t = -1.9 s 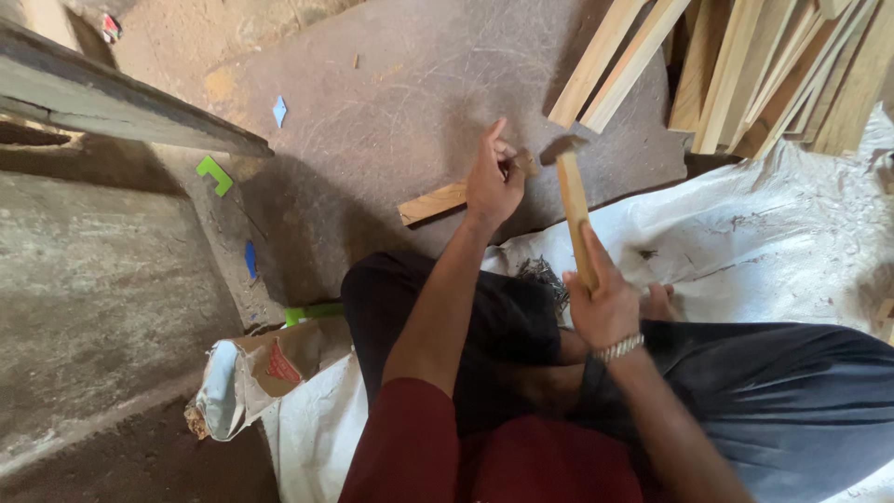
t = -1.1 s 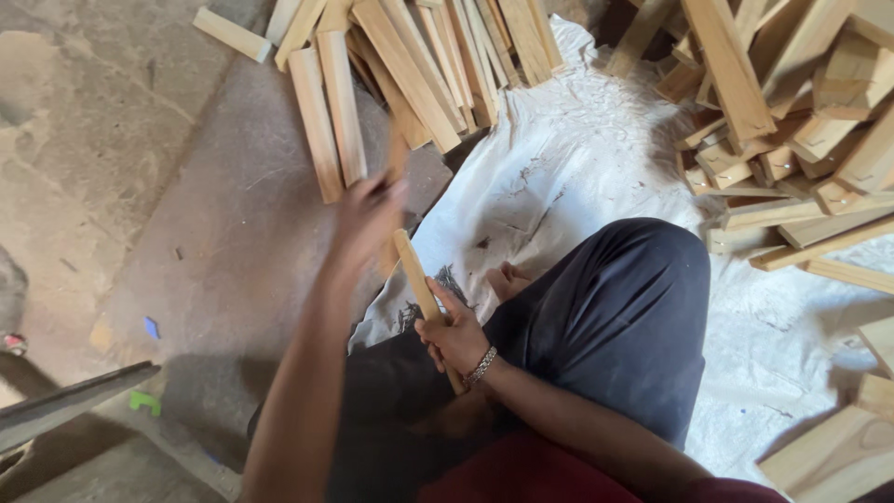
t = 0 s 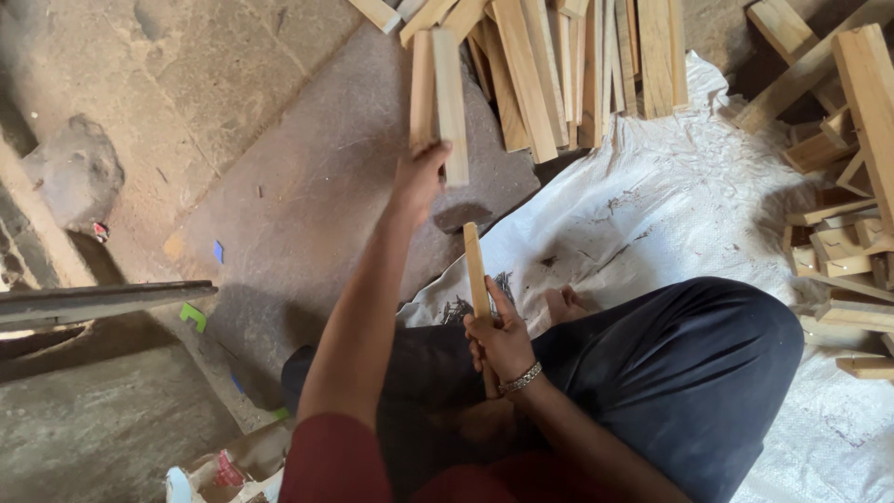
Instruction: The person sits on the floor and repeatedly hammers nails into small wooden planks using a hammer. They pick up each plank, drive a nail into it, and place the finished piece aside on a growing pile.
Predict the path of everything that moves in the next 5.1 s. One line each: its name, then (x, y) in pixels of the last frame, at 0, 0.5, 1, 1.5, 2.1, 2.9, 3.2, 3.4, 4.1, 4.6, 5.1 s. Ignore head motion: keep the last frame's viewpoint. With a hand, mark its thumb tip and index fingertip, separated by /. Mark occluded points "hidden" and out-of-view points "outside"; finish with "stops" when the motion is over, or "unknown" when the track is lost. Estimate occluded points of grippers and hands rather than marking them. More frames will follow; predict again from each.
hammer with wooden handle: (476, 279) (471, 286) (455, 255) (452, 290) (460, 291) (456, 284) (462, 278) (405, 260) (441, 250) (429, 281) (473, 286)
short wooden plank: (450, 106) (387, 241) (317, 284) (317, 284) (317, 284) (324, 272) (320, 272) (320, 274) (332, 277) (340, 276) (339, 253)
left hand: (447, 145)/(450, 148) (366, 283)/(354, 265) (469, 347)/(463, 324) (476, 339)/(477, 329) (391, 256)/(392, 248) (389, 223)/(390, 215) (391, 227)/(388, 219) (392, 230)/(366, 208) (386, 238)/(348, 209) (401, 240)/(376, 214) (308, 245)/(281, 245)
right hand: (467, 322)/(489, 279) (472, 315)/(464, 306) (454, 307)/(467, 268) (445, 338)/(458, 303) (456, 328)/(463, 322) (458, 314)/(458, 309) (455, 325)/(475, 283) (426, 323)/(426, 281) (432, 322)/(441, 295) (437, 336)/(444, 296) (464, 335)/(489, 288)

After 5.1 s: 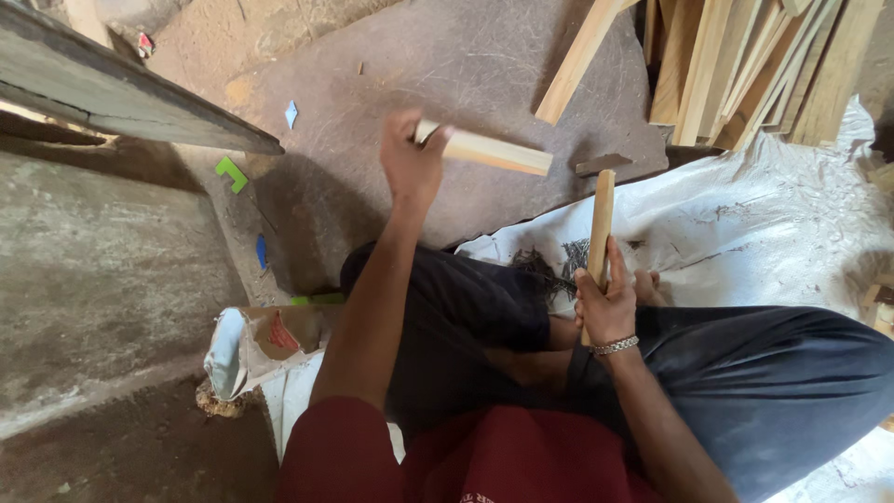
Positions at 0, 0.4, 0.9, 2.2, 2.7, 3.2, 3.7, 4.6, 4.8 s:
hammer with wooden handle: (601, 231) (590, 223) (570, 213) (593, 219) (590, 216) (559, 179) (625, 166) (588, 220) (590, 212)
short wooden plank: (485, 149) (464, 179) (464, 179) hidden hidden hidden (449, 161) (496, 141) (599, 117)
left hand: (448, 130)/(421, 119) (510, 234)/(507, 230) (557, 287)/(556, 286) unknown
right hand: (576, 274)/(613, 238) (570, 273)/(602, 234) (561, 262)/(588, 219) (577, 263)/(608, 224) (571, 260)/(604, 220) (547, 228)/(570, 188) (569, 225)/(612, 187) (573, 257)/(596, 229) (574, 255)/(593, 229)

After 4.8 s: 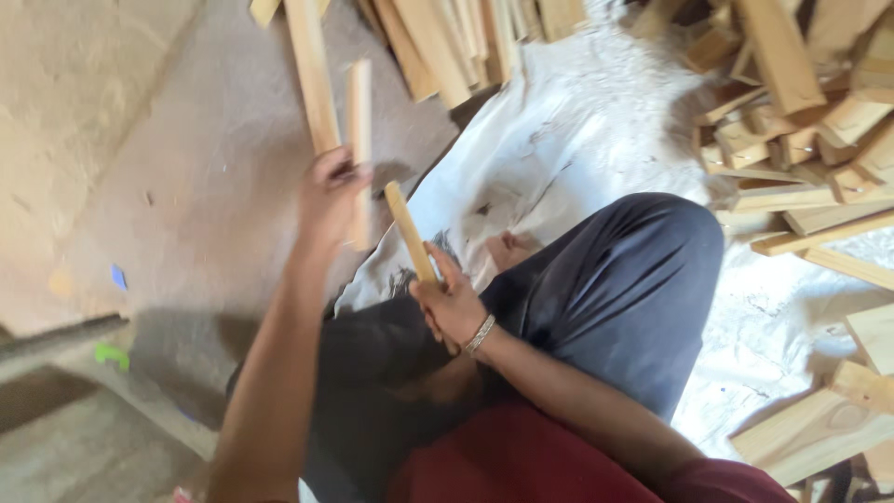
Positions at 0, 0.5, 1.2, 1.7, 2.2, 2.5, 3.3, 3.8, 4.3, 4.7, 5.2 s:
hammer with wooden handle: (411, 238) (418, 207) (415, 260) (412, 264) (405, 230) (383, 241) (407, 251) (408, 249) (408, 247) (406, 244) (403, 240)
short wooden plank: (311, 70) (311, 70) (339, 127) (318, 232) (285, 261) (285, 261) (285, 261) (285, 261) (285, 261) (286, 254) (281, 254)
left hand: (370, 172)/(361, 162) (607, 99)/(587, 59) (337, 158)/(354, 147) (304, 277)/(290, 249) (427, 318)/(425, 301) (438, 312)/(440, 302) (419, 291)/(415, 293) (368, 272)/(365, 263) (334, 221)/(334, 218) (323, 191)/(322, 183) (325, 195)/(321, 185)
right hand: (414, 288)/(427, 247) (431, 283)/(436, 243) (417, 300)/(426, 258) (418, 293)/(414, 282) (408, 286)/(418, 251) (403, 295)/(409, 253) (414, 297)/(413, 274) (412, 295)/(413, 272) (412, 292)/(412, 270) (409, 289)/(409, 268) (406, 289)/(410, 260)

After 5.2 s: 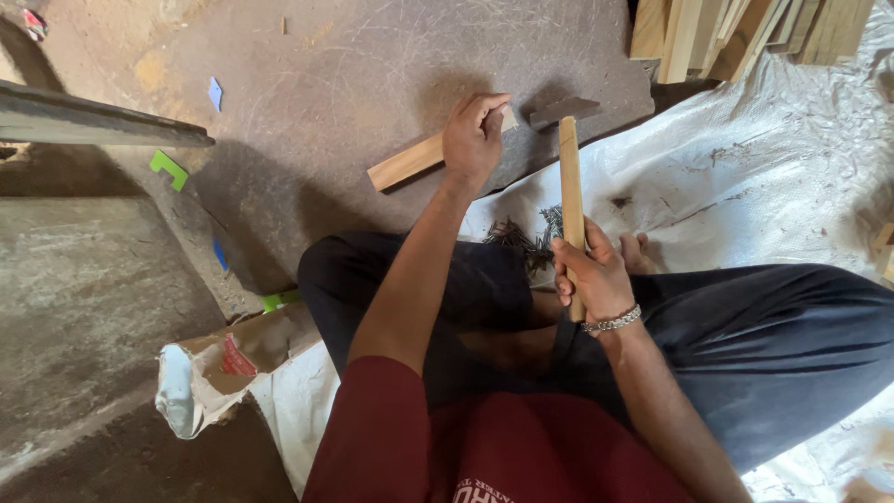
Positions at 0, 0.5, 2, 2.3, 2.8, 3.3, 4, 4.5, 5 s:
hammer with wooden handle: (571, 193) (545, 150) (571, 197) (575, 200) (576, 214) (569, 199) (556, 177) (571, 201) (573, 199)
short wooden plank: (436, 151) (430, 154) (425, 165) (426, 171) (469, 124) (437, 159) (437, 159) (437, 159) (430, 158)
left hand: (502, 110)/(506, 98) (501, 115)/(475, 68) (493, 134)/(484, 102) (498, 164)/(494, 127) (454, 93)/(423, 69) (474, 212)/(460, 194) (527, 262)/(528, 257) (489, 163)/(488, 156) (495, 112)/(498, 103)
right hand: (554, 244)/(561, 216) (543, 226)/(575, 178) (554, 256)/(565, 254) (556, 253)/(567, 263) (555, 258)/(566, 266) (552, 260)/(574, 242) (544, 244)/(575, 209) (556, 255)/(566, 235) (557, 251)/(561, 235)

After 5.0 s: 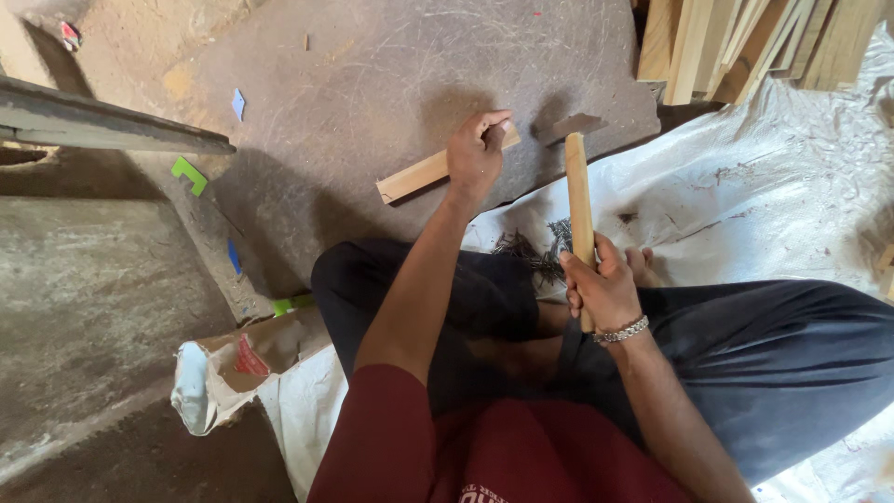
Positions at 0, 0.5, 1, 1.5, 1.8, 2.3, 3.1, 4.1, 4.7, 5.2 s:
hammer with wooden handle: (580, 207) (574, 201) (535, 172) (535, 174) (590, 165) (567, 204) (593, 234) (576, 225) (571, 223) (562, 193)
short wooden plank: (441, 165) (438, 164) (432, 165) (429, 168) (433, 170) (436, 174) outside hidden hidden hidden
short wooden plank: (689, 50) (689, 50) (689, 50) (689, 50) (689, 50) (689, 50) (689, 50) (704, 44) (472, 150) (397, 198)
left hand: (505, 122)/(508, 114) (506, 128)/(508, 115) (501, 134)/(472, 83) (502, 136)/(467, 84) (490, 139)/(459, 87) (492, 135)/(474, 93) outside (649, 94)/(634, 88) (433, 179)/(441, 146) (520, 273)/(523, 261)
right hand: (563, 257)/(567, 242) (557, 252)/(568, 232) (539, 231)/(568, 188) (538, 231)/(569, 188) (556, 238)/(590, 203) (550, 260)/(563, 252) (566, 245)/(560, 248) (556, 257)/(553, 258) (549, 257)/(547, 249) (538, 253)/(570, 221)

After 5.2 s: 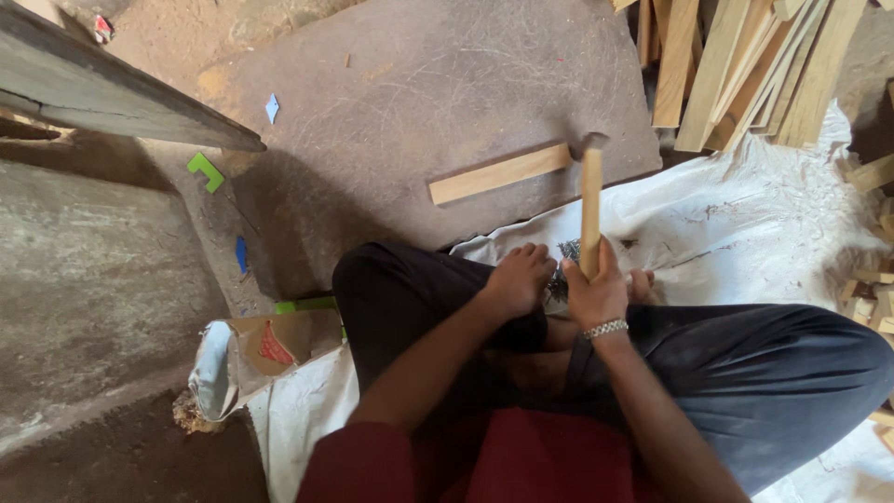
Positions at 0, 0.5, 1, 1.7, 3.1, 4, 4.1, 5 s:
hammer with wooden handle: (591, 207) (572, 207) (592, 231) (598, 227) (569, 172) (572, 195) (583, 196) (598, 212)
short wooden plank: (500, 173) (500, 173) (500, 173) (516, 172) (452, 154) (460, 158) (463, 157) (526, 154)
left hand: (541, 282)/(543, 271) (551, 279)/(551, 278) (529, 244)/(532, 236) (524, 151)/(524, 140) (523, 156)/(508, 122) (515, 159)/(501, 118) (520, 157)/(508, 124) (457, 179)/(441, 166)
right hand: (565, 260)/(596, 233) (561, 263)/(587, 228) (573, 273)/(577, 262) (577, 268)/(579, 258) (568, 239)/(599, 200) (568, 255)/(593, 226) (575, 261)/(602, 235) (574, 262)/(592, 251)

